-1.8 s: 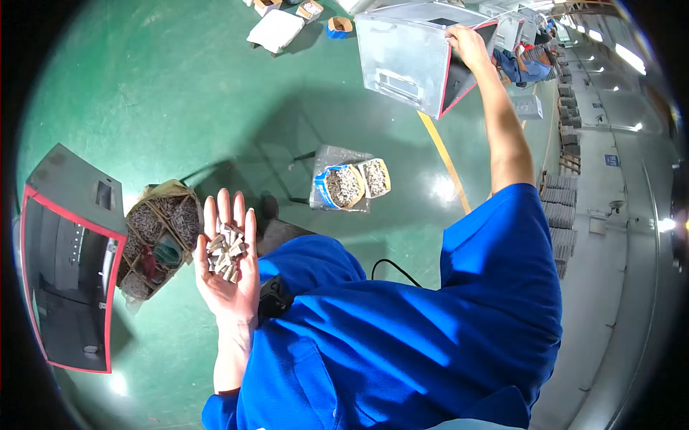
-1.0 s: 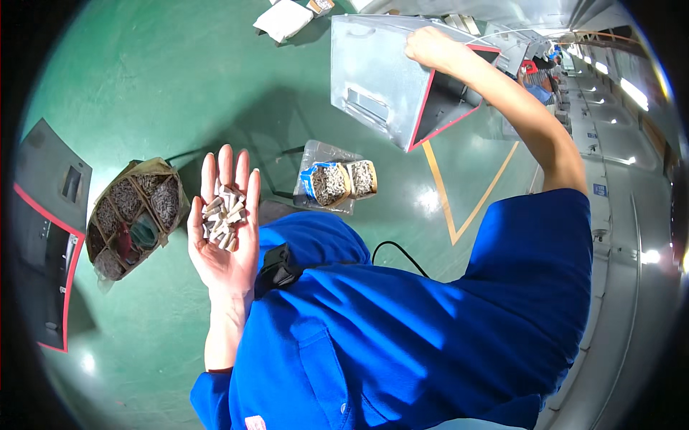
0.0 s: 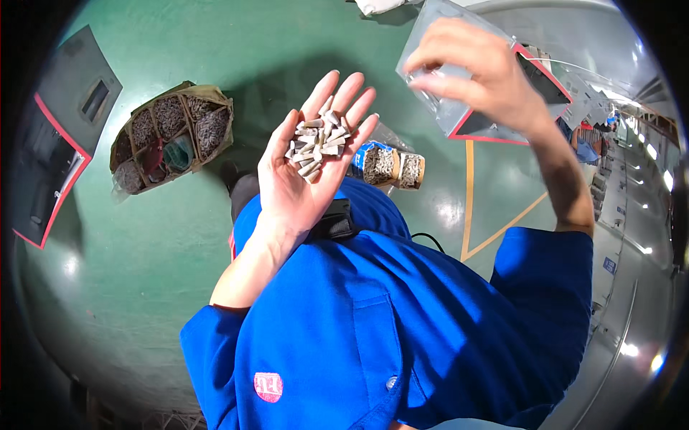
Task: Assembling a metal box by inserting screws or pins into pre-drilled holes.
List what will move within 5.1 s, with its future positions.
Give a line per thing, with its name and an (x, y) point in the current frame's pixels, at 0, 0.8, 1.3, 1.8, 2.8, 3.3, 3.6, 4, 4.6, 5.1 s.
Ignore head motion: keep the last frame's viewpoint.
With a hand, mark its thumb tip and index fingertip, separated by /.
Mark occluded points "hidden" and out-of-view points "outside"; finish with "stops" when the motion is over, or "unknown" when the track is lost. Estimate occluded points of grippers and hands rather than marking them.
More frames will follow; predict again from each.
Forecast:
handful of small white pins: (317, 143) (303, 138) (294, 143) (285, 148) (285, 149) (283, 149) (267, 153) (257, 166) hidden hidden
gray metal box with red rim: (479, 81) (479, 81) (454, 75) (446, 82) (452, 77) (430, 85) (400, 84) (287, 67) stops
left hand: (291, 107)/(334, 73) (278, 104)/(318, 71) unknown
right hand: (423, 86)/(419, 65) (371, 70)/(366, 62) (445, 13)/(441, 10) (406, 12)/(412, 12) (447, 29)/(473, 48) (345, 105)/(352, 93) (316, 132)/(325, 116) (295, 127)/(306, 109) (293, 179)/(293, 167) (298, 182)/(294, 168)

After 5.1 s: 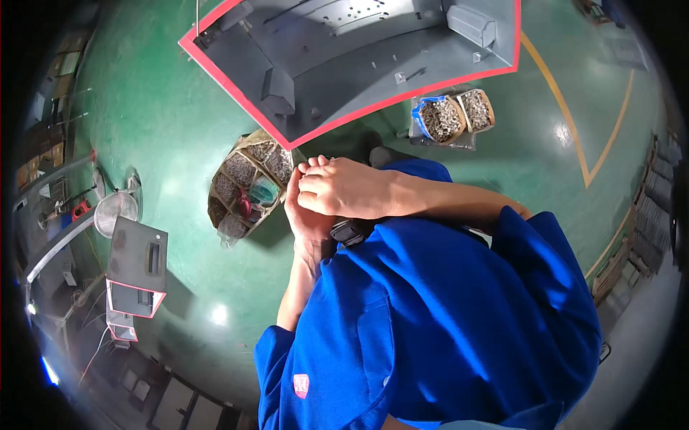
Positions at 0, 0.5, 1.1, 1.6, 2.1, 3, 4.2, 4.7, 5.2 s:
handful of small white pins: hidden (293, 195) (292, 217) (291, 234) (283, 252) (312, 211) (309, 190) (322, 193) (320, 212)
small white pin: hidden hidden hidden hidden (277, 244) (360, 150) hidden hidden hidden
left hand: (293, 172)/(300, 172) (288, 176)/(294, 179) (286, 194)/(296, 191) (285, 209)/(298, 211) (275, 225)/(291, 242) (311, 186)/(326, 195) (297, 179)/(300, 183) (312, 177)/(321, 168) (312, 197)/(316, 206)
right hand: (317, 201)/(310, 192) (305, 212)/(300, 205) (291, 226)/(283, 218) (276, 237)/(277, 231) (282, 246)/(288, 243) (368, 147)/(367, 152) (381, 44)/(393, 57) (353, 96)/(364, 106) (360, 106)/(359, 111)

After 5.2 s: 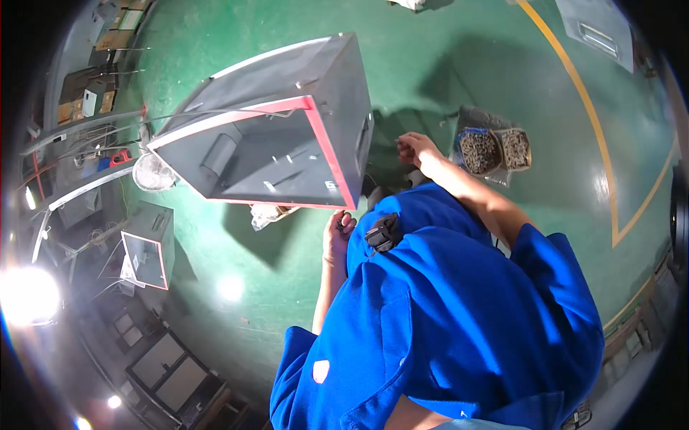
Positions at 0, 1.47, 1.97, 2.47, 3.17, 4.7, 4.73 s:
handful of small white pins: (342, 226) hidden (340, 204) (334, 216) (355, 194) (373, 185) (374, 183)
left hand: (339, 210)/(340, 219) (342, 168)/(359, 169) (340, 177)/(354, 184) (337, 193)/(344, 203) (355, 169)/(362, 178) (374, 157)/(378, 168) (375, 154)/(380, 164)
right hand: (401, 136)/(399, 141) (341, 195)/(333, 181) (337, 185)/(339, 178) (386, 155)/(390, 149) (595, 27)/(594, 28) (559, 13)/(545, 16) (538, 20)/(526, 26)

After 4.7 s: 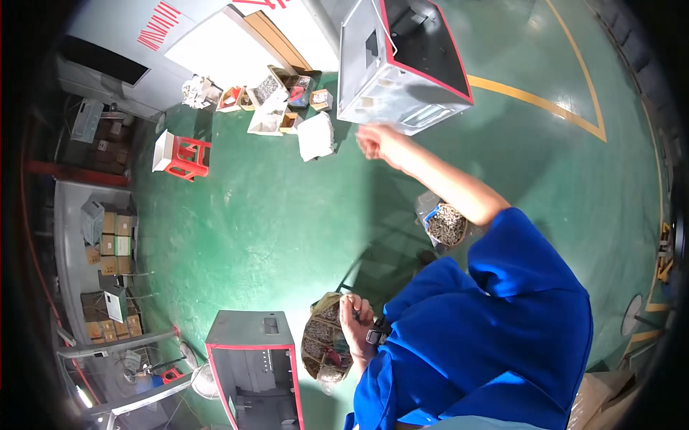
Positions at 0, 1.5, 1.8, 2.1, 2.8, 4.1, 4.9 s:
handful of small white pins: (357, 314) (369, 315) (367, 315) (365, 315) (361, 330) (350, 344) (360, 332)
gray metal box with red rim: (403, 67) (408, 111) (405, 113) (401, 114) (380, 153) (357, 202) (332, 240)
small white pin: (366, 99) (382, 131) (386, 134) (381, 139) hidden hidden hidden
left hand: (347, 298)/(353, 301) (359, 298)/(363, 295) (357, 299)/(363, 296) (355, 299)/(361, 296) (351, 314)/(356, 312) (338, 331)/(347, 337) (353, 318)/(361, 315)
right hand: (366, 128)/(365, 139) (388, 127)/(381, 132) (391, 131)/(385, 134) (385, 137)/(380, 140) (355, 163)/(347, 168) (399, 224)/(399, 213) (340, 288)/(335, 273)

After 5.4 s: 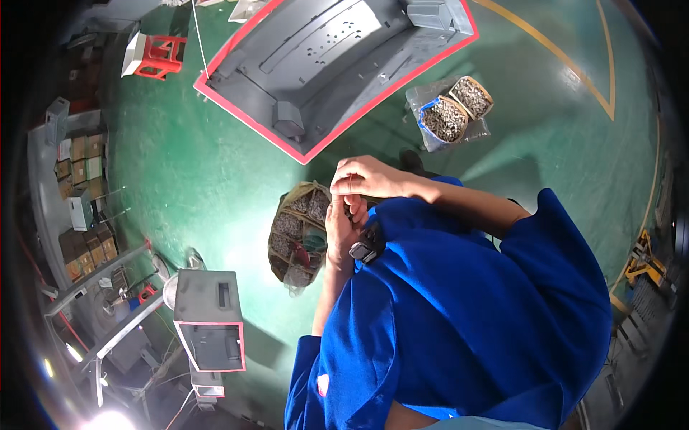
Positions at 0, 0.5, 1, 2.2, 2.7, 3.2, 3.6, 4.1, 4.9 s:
small white pin: hidden (349, 193) (348, 182) (354, 126) (379, 158) hidden hidden hidden hidden
left hand: (332, 187)/(350, 201) (336, 186)/(353, 197) (343, 189)/(353, 188) (347, 186)/(358, 178) (356, 179)/(368, 174) (366, 178)/(374, 185) (361, 185)/(374, 185) (365, 178)/(372, 193) (351, 225)/(356, 235)
right hand: (337, 192)/(339, 190) (351, 191)/(354, 188) (355, 181)/(354, 177) (360, 146)/(362, 147) (380, 153)/(380, 153) (373, 175)/(370, 171) (366, 199)/(366, 195) (391, 159)/(393, 154) (459, 241)/(459, 244)

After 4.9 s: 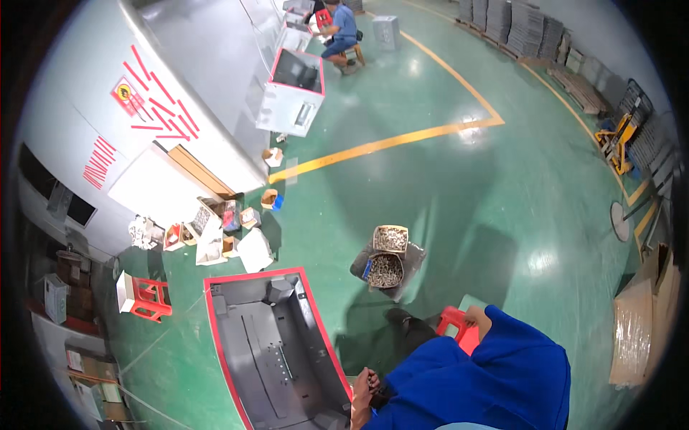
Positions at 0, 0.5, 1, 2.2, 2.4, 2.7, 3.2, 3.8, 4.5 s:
red plastic stool: (460, 328) (474, 341) (480, 325) (467, 325) stops
left hand: (371, 367)/(379, 372) (388, 379)/(395, 378) (381, 397)/(391, 404) (392, 411)/(400, 412) (390, 406)/(398, 407) (390, 405)/(398, 404) (389, 398)/(397, 396) (384, 403)/(392, 400) (399, 420)/(407, 415)
right hand: (470, 320)/(473, 322) (473, 323)/(475, 324) (446, 315)/(449, 315) (486, 337)/(490, 333) (486, 334)/(490, 331) (484, 332)/(489, 330) (479, 328)/(485, 327) (402, 369)/(417, 366) (405, 385)/(414, 371)

